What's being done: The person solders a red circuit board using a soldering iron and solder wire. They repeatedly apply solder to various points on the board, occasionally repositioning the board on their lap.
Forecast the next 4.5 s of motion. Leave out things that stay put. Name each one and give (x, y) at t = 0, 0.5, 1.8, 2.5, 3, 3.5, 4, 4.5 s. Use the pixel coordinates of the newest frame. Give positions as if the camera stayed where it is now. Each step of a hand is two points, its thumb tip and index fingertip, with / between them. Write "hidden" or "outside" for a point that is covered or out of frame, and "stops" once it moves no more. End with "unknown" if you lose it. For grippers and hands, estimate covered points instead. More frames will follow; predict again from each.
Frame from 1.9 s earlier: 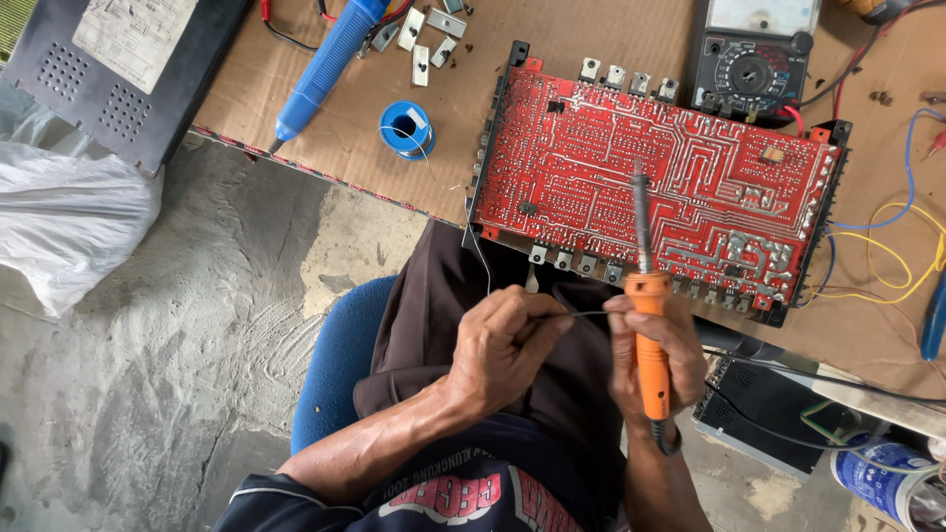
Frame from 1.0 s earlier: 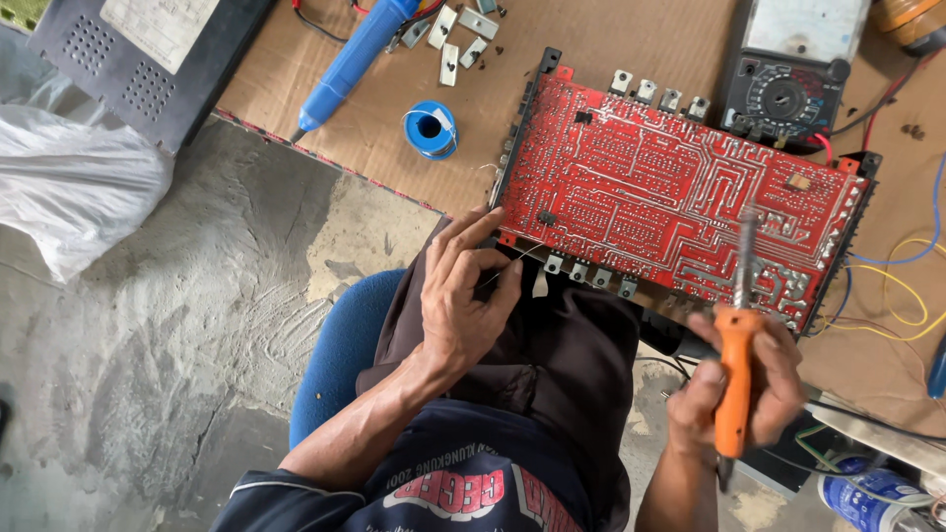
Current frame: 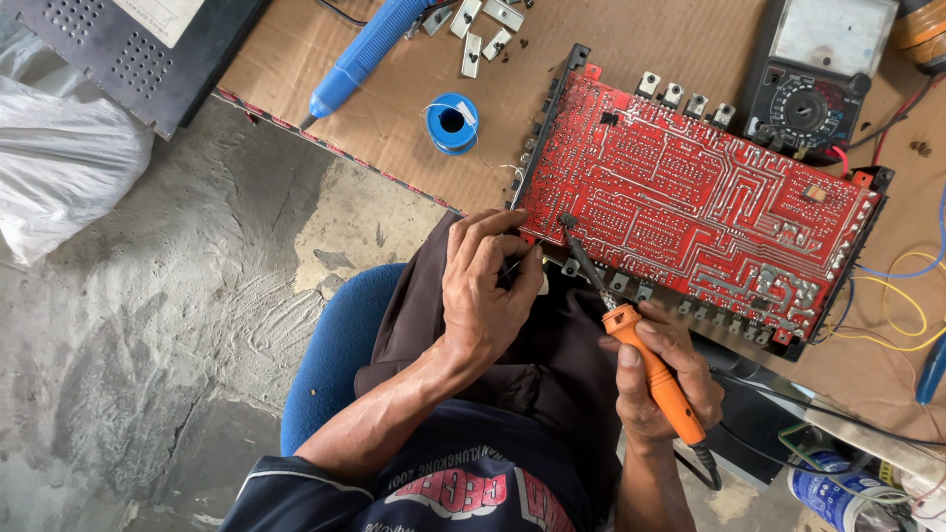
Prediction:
orange soldering iron: (630, 332) (629, 330) (629, 336) (627, 337) (627, 337) (626, 338) (648, 333) (730, 331)
strand of solder wire: (520, 259) (523, 259) (531, 253) (530, 255) (532, 255) (532, 255) (526, 247) (526, 240)
left hand: (530, 245)/(522, 253) (533, 245)/(525, 253) (531, 252)/(524, 258) (531, 250)/(524, 258) (532, 248)/(525, 257) (533, 249)/(526, 257) (591, 332)/(587, 327) (580, 304)/(571, 298)
right hand: (633, 345)/(645, 334) (630, 345)/(644, 337) (631, 354)/(642, 344) (629, 349)/(638, 339) (627, 354)/(639, 341) (625, 355)/(639, 340) (609, 344)/(632, 333) (693, 336)/(712, 317)

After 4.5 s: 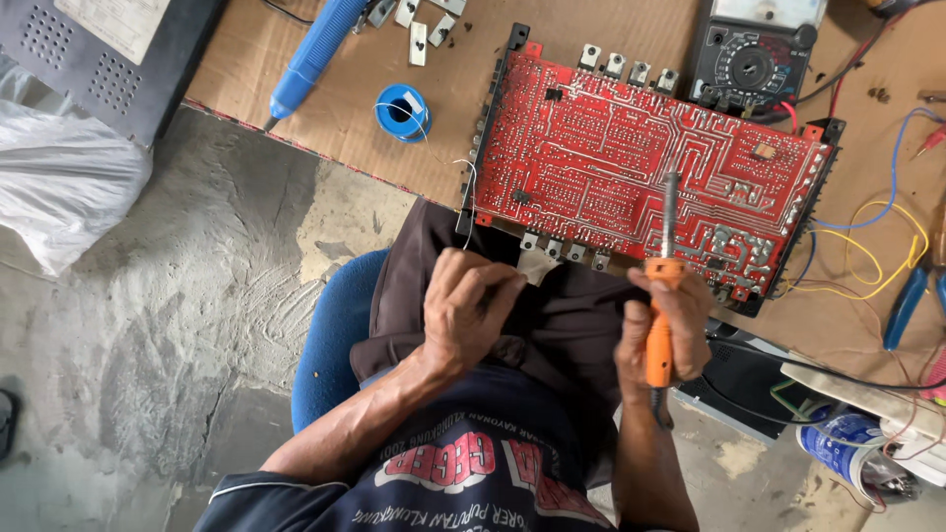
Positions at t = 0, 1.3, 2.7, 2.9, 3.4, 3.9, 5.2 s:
orange soldering iron: (662, 293) (653, 306) (629, 302) (624, 300) (623, 296) stops
strand of solder wire: (470, 222) (473, 161) stops
left hand: (525, 278)/(515, 272) (533, 224)/(520, 231) (544, 215)/(532, 226) stops
right hand: (629, 300)/(648, 281) (650, 315)/(652, 310) (621, 318)/(638, 302) (619, 313)/(633, 296) (621, 311)/(634, 293) (616, 308)/(626, 288) (605, 308)/(620, 298)

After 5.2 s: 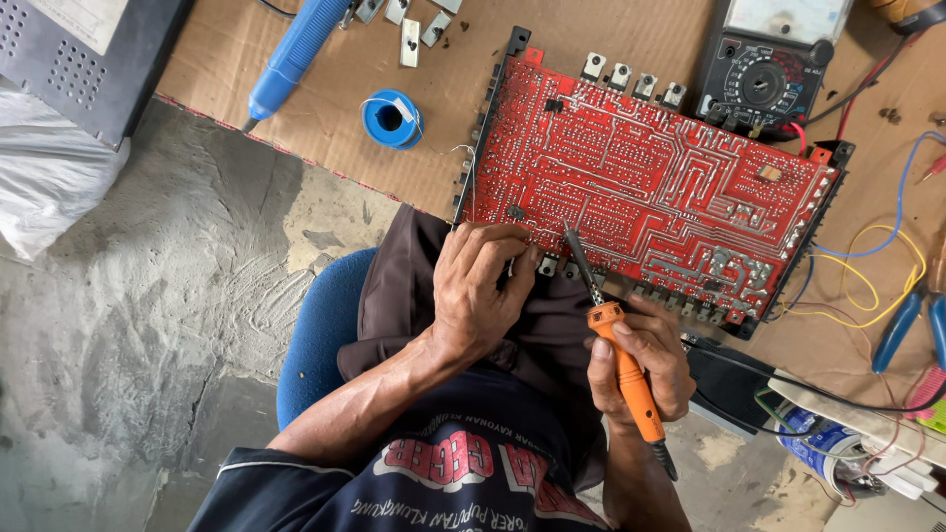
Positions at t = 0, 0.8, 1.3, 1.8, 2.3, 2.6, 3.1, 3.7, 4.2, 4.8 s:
orange soldering iron: (610, 328) (609, 328) (613, 328) (623, 332) (665, 297) (684, 304) (668, 339) (657, 335) (659, 342) (708, 326)
strand of solder wire: (470, 183) (474, 183) (474, 182) (472, 182) (496, 222) (491, 199) (488, 187) (484, 187) (486, 185) (494, 193)
left hand: (535, 243)/(527, 251) (535, 241)/(527, 251) (537, 240)/(528, 249) (541, 246)/(531, 254) (590, 316)/(585, 308) (576, 293)/(567, 291) (553, 258)/(539, 265) (554, 261)/(542, 266) (556, 258)/(544, 260) (559, 258)/(548, 256)
right hand: (598, 337)/(615, 327) (598, 338)/(611, 327) (599, 339)/(611, 325) (610, 345)/(628, 330) (625, 305)/(654, 299) (650, 319)/(674, 308) (675, 342)/(679, 333) (660, 339)/(665, 331) (657, 352)/(668, 341) (689, 333)/(718, 326)

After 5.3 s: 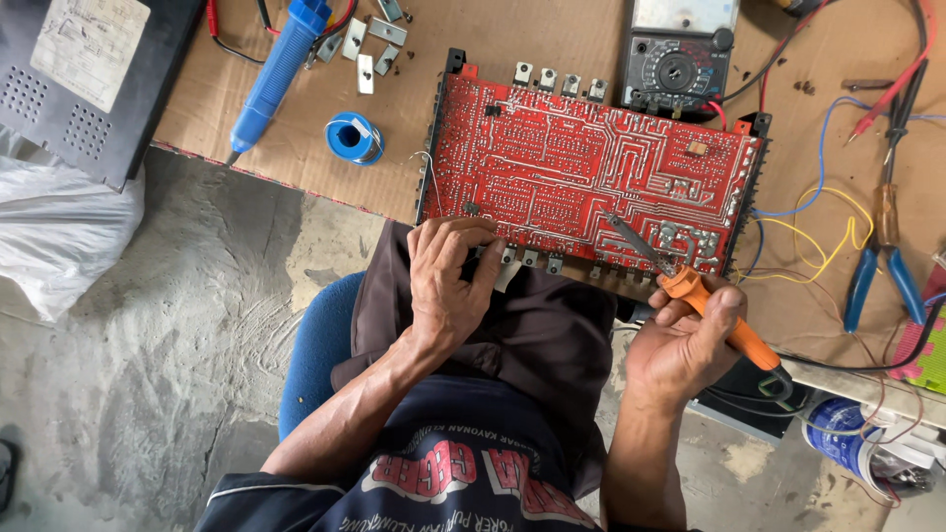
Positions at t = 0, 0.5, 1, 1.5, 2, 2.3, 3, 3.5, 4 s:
orange soldering iron: (692, 291) (745, 247) (758, 243) (770, 256) (785, 289) stops
red circuit board: (590, 173) (593, 172) (592, 172) (593, 180) (600, 189) stops
strand of solder wire: (435, 186) (421, 171) (431, 117) (462, 97) (426, 107) (411, 115) (403, 118) stops
left hand: (505, 241)/(493, 242) (438, 213)/(436, 208) (435, 126)/(428, 132) (437, 113)/(433, 120) (405, 126)/(407, 126) (393, 129)/(398, 132) stops
right hand: (730, 296)/(709, 289) (691, 264)/(745, 246) (698, 251)/(754, 240) (709, 256)/(770, 254) (715, 278)/(781, 290) stops

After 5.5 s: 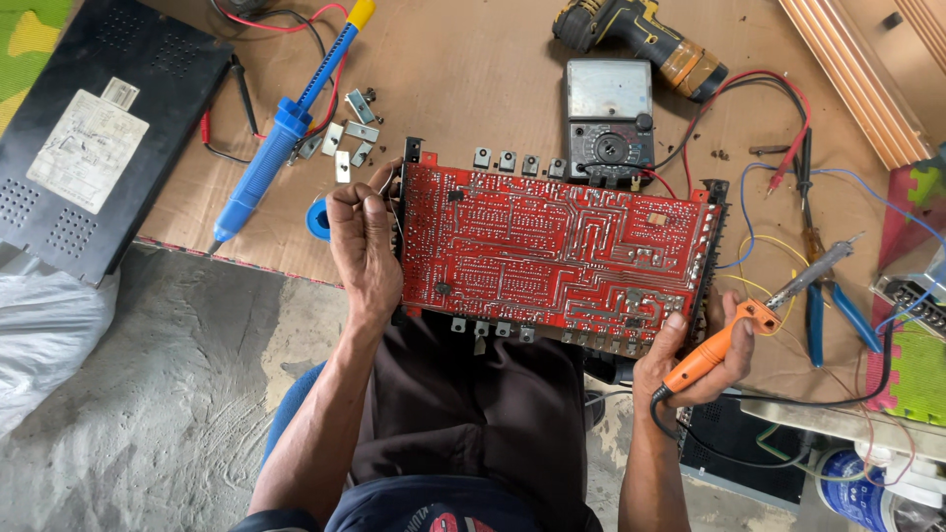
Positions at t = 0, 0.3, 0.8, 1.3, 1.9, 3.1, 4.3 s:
orange soldering iron: (748, 322) (752, 319) (750, 314) (744, 309) (742, 306) (765, 316) (756, 415)
strand of solder wire: (389, 189) (390, 187) (404, 185) (406, 171) (406, 168) (397, 164) hidden
left hand: (372, 199)/(376, 201) (377, 195)/(381, 197) (386, 186)/(393, 184) (394, 183)/(399, 183) (397, 182)/(403, 184) (373, 180)/(374, 181) (60, 51)/(26, 120)
right hand: (682, 314)/(747, 324) (683, 311)/(748, 318) (681, 309)/(750, 314) (679, 308)/(745, 311) (680, 306)/(743, 305) (700, 312)/(765, 319) (709, 424)/(762, 417)

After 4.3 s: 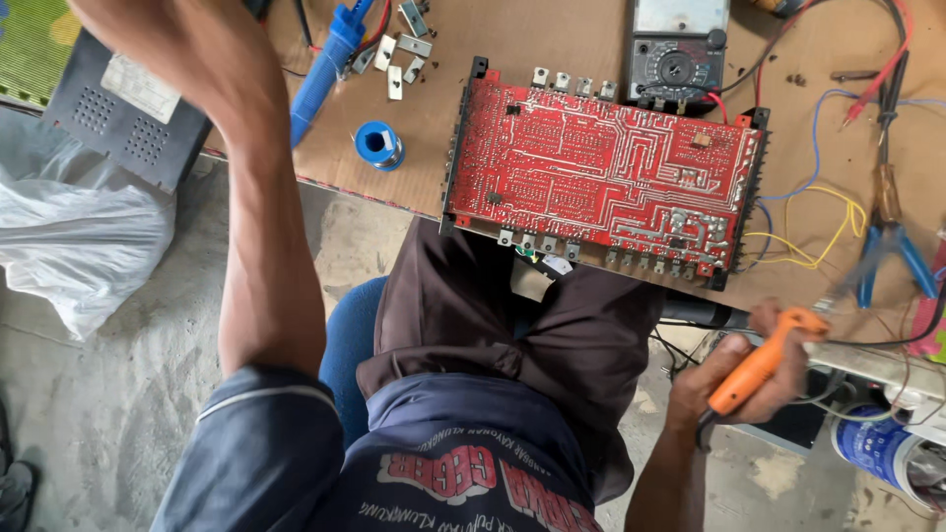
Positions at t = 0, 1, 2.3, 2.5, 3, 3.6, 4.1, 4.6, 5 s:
orange soldering iron: (791, 332) (720, 232) (580, 252) (573, 252) (628, 256) (594, 274) stops
strand of solder wire: hidden (429, 110) (444, 161) (449, 211) (438, 173) (439, 166) stops
blue solder spool: (378, 145) (389, 108) (376, 98) stops
left hand: outside/(136, 0) (414, 123)/(398, 87) (513, 267)/(508, 224) (520, 265)/(531, 252) (489, 227)/(481, 227) (489, 210)/(482, 217) stops
right hand: (741, 340)/(796, 334) (665, 255)/(710, 236) (555, 265)/(564, 256) (544, 267)/(556, 262) (621, 278)/(656, 252) (592, 275)/(602, 272) stops

